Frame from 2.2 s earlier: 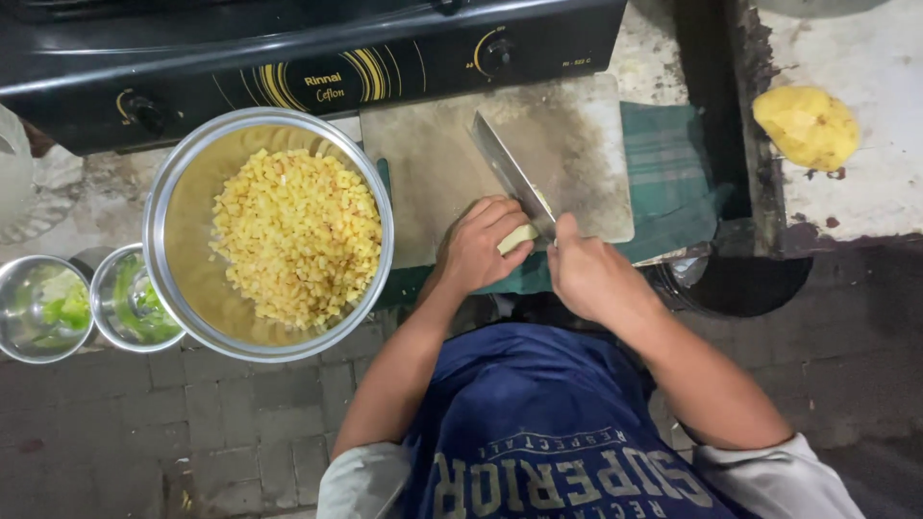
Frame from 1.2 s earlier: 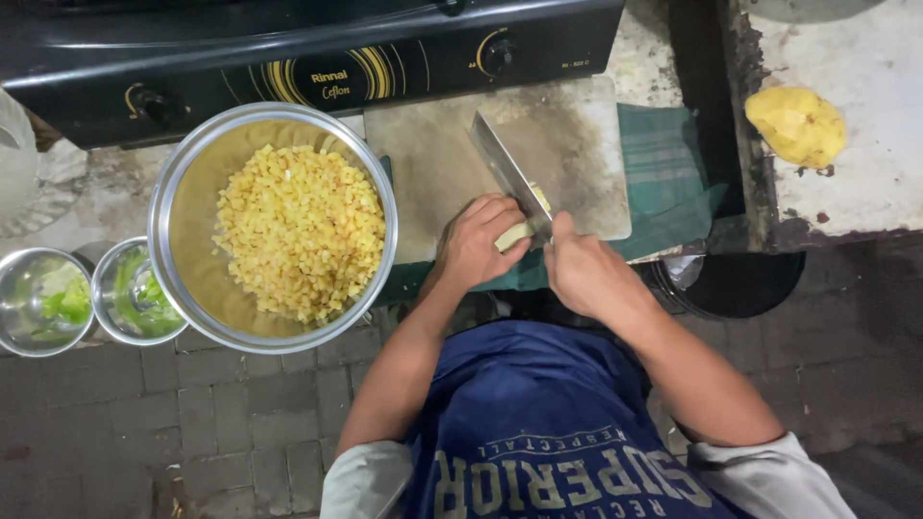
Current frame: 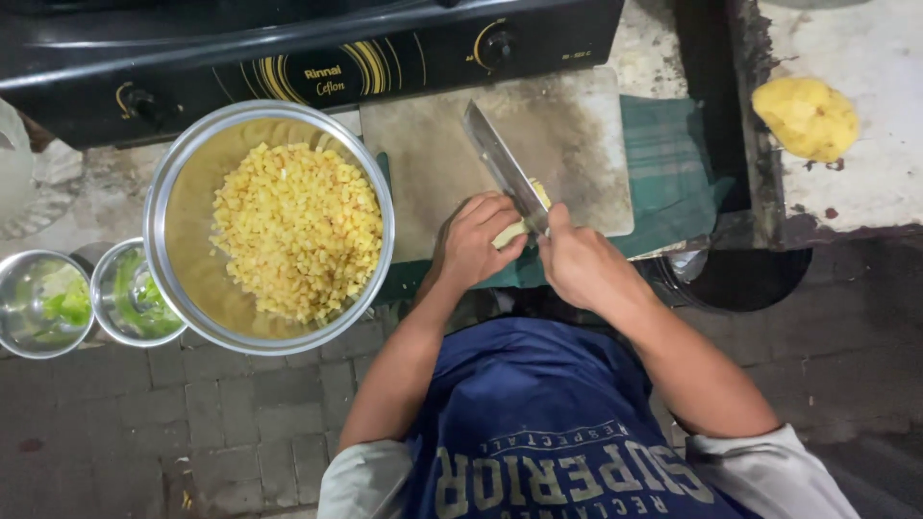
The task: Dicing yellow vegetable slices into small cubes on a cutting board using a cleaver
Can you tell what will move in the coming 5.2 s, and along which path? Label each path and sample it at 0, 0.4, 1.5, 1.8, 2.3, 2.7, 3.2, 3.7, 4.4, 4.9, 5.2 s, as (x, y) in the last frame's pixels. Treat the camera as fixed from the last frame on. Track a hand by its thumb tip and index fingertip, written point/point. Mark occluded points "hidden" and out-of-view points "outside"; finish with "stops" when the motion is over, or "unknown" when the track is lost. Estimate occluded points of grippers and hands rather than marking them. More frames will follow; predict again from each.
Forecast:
steel cleaver with black handle: (509, 172) (501, 161) (495, 160) (499, 172) (481, 148) (497, 175) (483, 154) (494, 184) (489, 171) (491, 183) (476, 156)
bunch of yellow potato strips: (509, 232) (507, 228) (502, 230) (498, 230) (495, 235) (498, 233) (495, 235) (494, 235) stops
left hand: (530, 231)/(522, 218) (527, 228)/(517, 213) (515, 240)/(510, 218) (514, 235)/(508, 218) (510, 240)/(509, 224) (512, 238)/(507, 223) (508, 241)/(507, 223) (507, 242)/(505, 229) (502, 247)/(500, 233) stops
right hand: (543, 243)/(555, 234) (542, 220)/(554, 211) (534, 218)/(546, 208) (539, 243)/(552, 228) (521, 215)/(533, 206) (534, 237)/(546, 228) (521, 221)/(533, 211) (535, 251)/(547, 238) (530, 233)/(540, 220) (528, 254)/(539, 239) (511, 225)/(523, 209)

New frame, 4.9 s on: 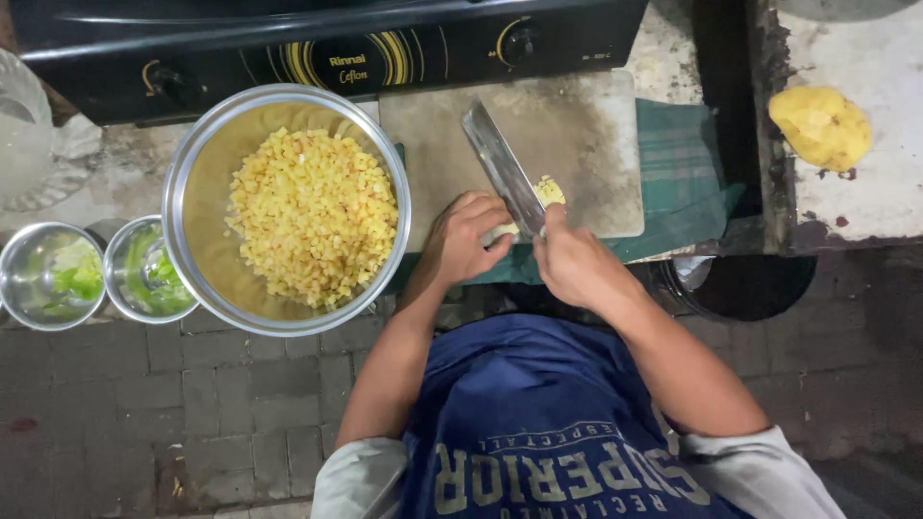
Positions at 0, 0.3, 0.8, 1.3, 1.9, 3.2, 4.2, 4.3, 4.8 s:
steel cleaver with black handle: (506, 174) (493, 148) (510, 182) (497, 155) (502, 178) (509, 169) (590, 189) (579, 187) (541, 183)
bunch of yellow potato strips: (505, 229) (500, 230) (504, 229) (501, 229) (525, 214) hidden (550, 198) (549, 193) (528, 194)
left hand: (515, 233)/(513, 223) (512, 236)/(510, 225) (508, 235)/(505, 227) (505, 237)/(505, 225) (502, 235)/(498, 226) (502, 230)/(500, 230) (569, 208)/(531, 158) (569, 199)/(534, 153) (554, 186)/(516, 140)
right hand: (539, 247)/(551, 232) (524, 218)/(536, 203) (545, 252)/(555, 240) (528, 224)/(538, 209) (532, 251)/(543, 237) (536, 231)/(541, 225) (604, 240)/(601, 241) (591, 240)/(587, 241) (538, 246)/(534, 240)

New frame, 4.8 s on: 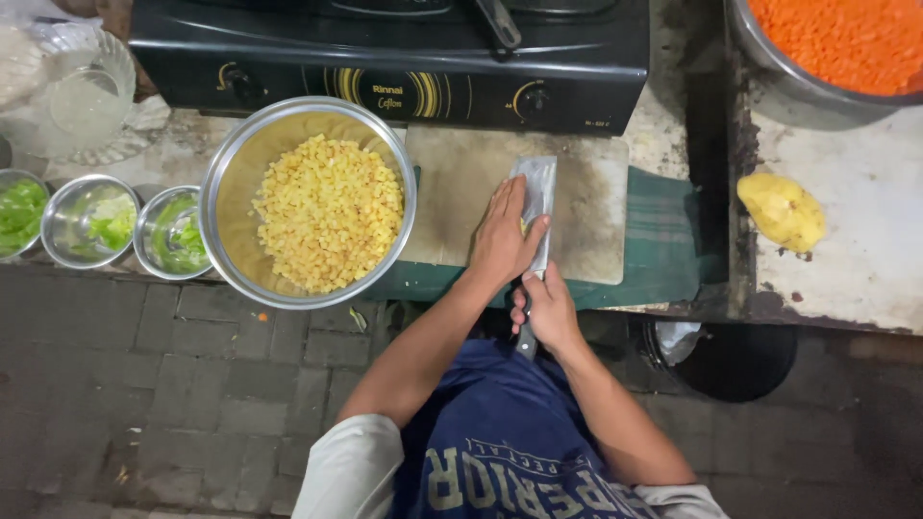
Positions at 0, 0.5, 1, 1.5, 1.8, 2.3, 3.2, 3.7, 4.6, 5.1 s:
steel cleaver with black handle: (537, 219) (510, 196) (397, 194) (431, 192) (407, 198) (379, 208) (493, 207) (550, 215) (530, 208) (530, 208)
bunch of yellow potato strips: (524, 226) (491, 212) hidden hidden hidden hidden hidden hidden hidden hidden
peeled yellow potato piece: (780, 211) (780, 211) (780, 211) (780, 211) (780, 211) (780, 211) (780, 211) (780, 211) (769, 212) (761, 216)
left hand: (546, 222)/(520, 178) (521, 207)/(494, 162) (324, 169)/(307, 146) (288, 167)/(323, 172) (294, 186)/(308, 203) (281, 201)/(269, 180) (307, 217)/(279, 196) (569, 389)/(605, 326) (493, 322)/(473, 289) (481, 309)/(478, 285)
right hand: (525, 275)/(523, 270) (489, 279)/(489, 274) (429, 289)/(429, 281) (479, 284)/(483, 246) (461, 284)/(476, 266) (432, 283)/(451, 278) (535, 286)/(554, 298) (582, 283)/(595, 287) (757, 242)/(814, 212) (741, 240)/(802, 214)

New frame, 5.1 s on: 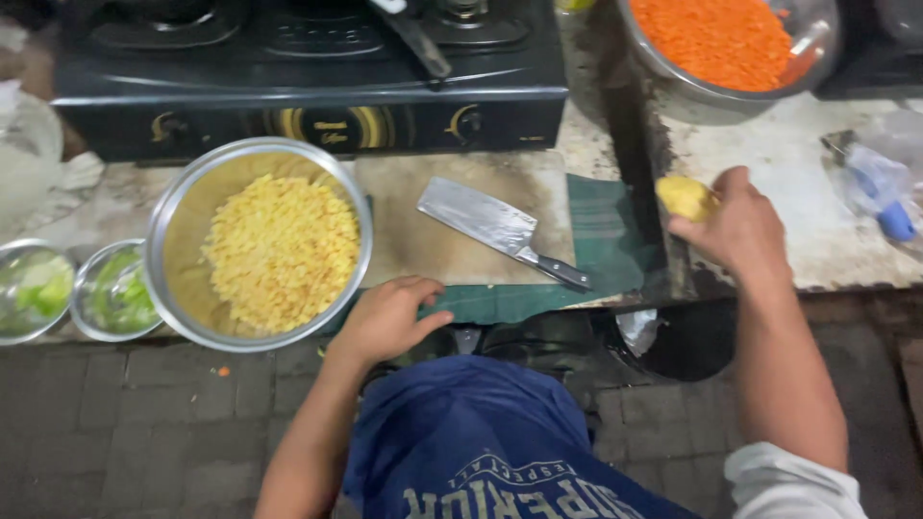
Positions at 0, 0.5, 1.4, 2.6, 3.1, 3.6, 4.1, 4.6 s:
steel cleaver with black handle: (489, 223) (489, 223) (489, 223) (496, 253) (483, 272) (486, 270) (478, 266) (465, 253)
peeled yellow potato piece: (688, 199) (603, 219) (452, 254) stops
left hand: (450, 317)/(444, 295) (474, 324)/(470, 308) (440, 281)/(450, 258) (473, 279)/(461, 258) (476, 277)/(466, 259) stops

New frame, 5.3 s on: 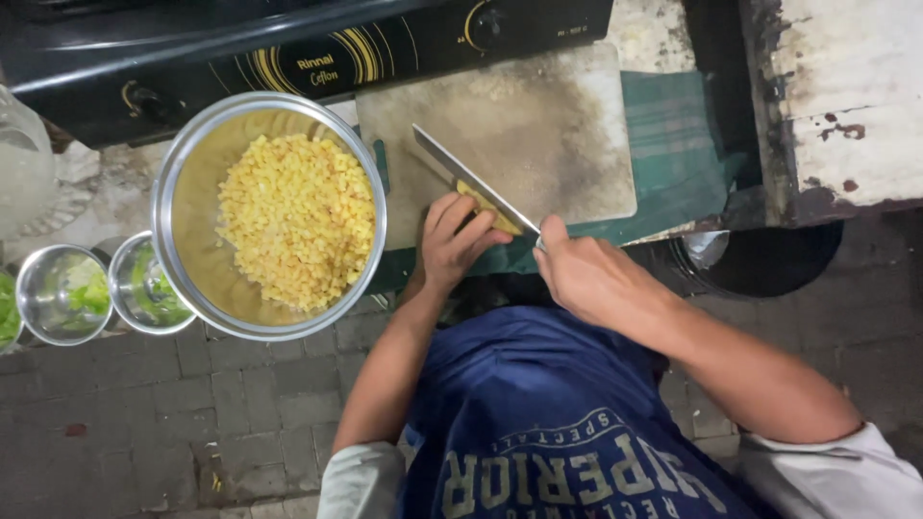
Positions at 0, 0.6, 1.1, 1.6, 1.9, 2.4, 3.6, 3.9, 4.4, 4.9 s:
steel cleaver with black handle: (480, 185) (468, 179) (464, 178) (486, 175) (513, 155) (490, 182) (485, 194) (482, 194) (466, 191) (464, 175)
right hand: (539, 255)/(555, 252) (526, 244)/(541, 239) (517, 236)/(534, 232) (539, 229)/(557, 217) (566, 222)/(574, 206) (554, 254)/(564, 231) (552, 264)/(574, 256) (545, 259)/(567, 250) (524, 252)/(543, 246) (525, 231)/(535, 215)

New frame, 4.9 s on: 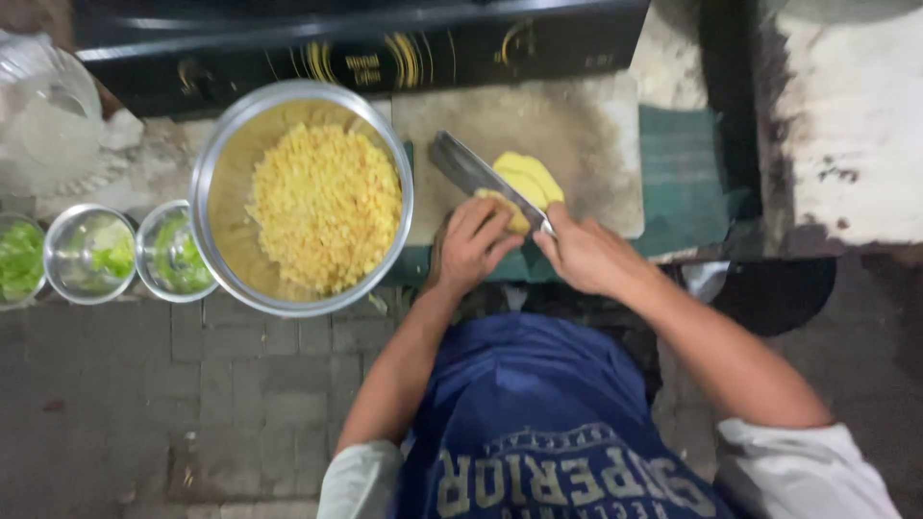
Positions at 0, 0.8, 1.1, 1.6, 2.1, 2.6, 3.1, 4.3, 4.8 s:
steel cleaver with black handle: (490, 183) (600, 191) (595, 193) (586, 206) (584, 209) (578, 212) (558, 183) (543, 152) (555, 180)
peeled yellow potato piece: (502, 211) (529, 196) (534, 195) (532, 193) (529, 199) (527, 197) (531, 193) (531, 201) (530, 202)
left hand: (519, 236)/(509, 214) (536, 230)/(524, 195) (553, 235)/(528, 176) (552, 230)/(525, 170) (537, 232)/(536, 200) (539, 218)/(538, 201) (541, 206)/(543, 194) (538, 215)/(539, 201) (540, 214)/(541, 200)
right hand: (542, 239)/(552, 227) (638, 255)/(640, 236) (633, 255)/(632, 238) (631, 271)/(631, 259) (628, 282)/(632, 267) (621, 283)/(626, 274) (606, 243)/(615, 241) (586, 209)/(593, 208) (600, 238)/(608, 239)

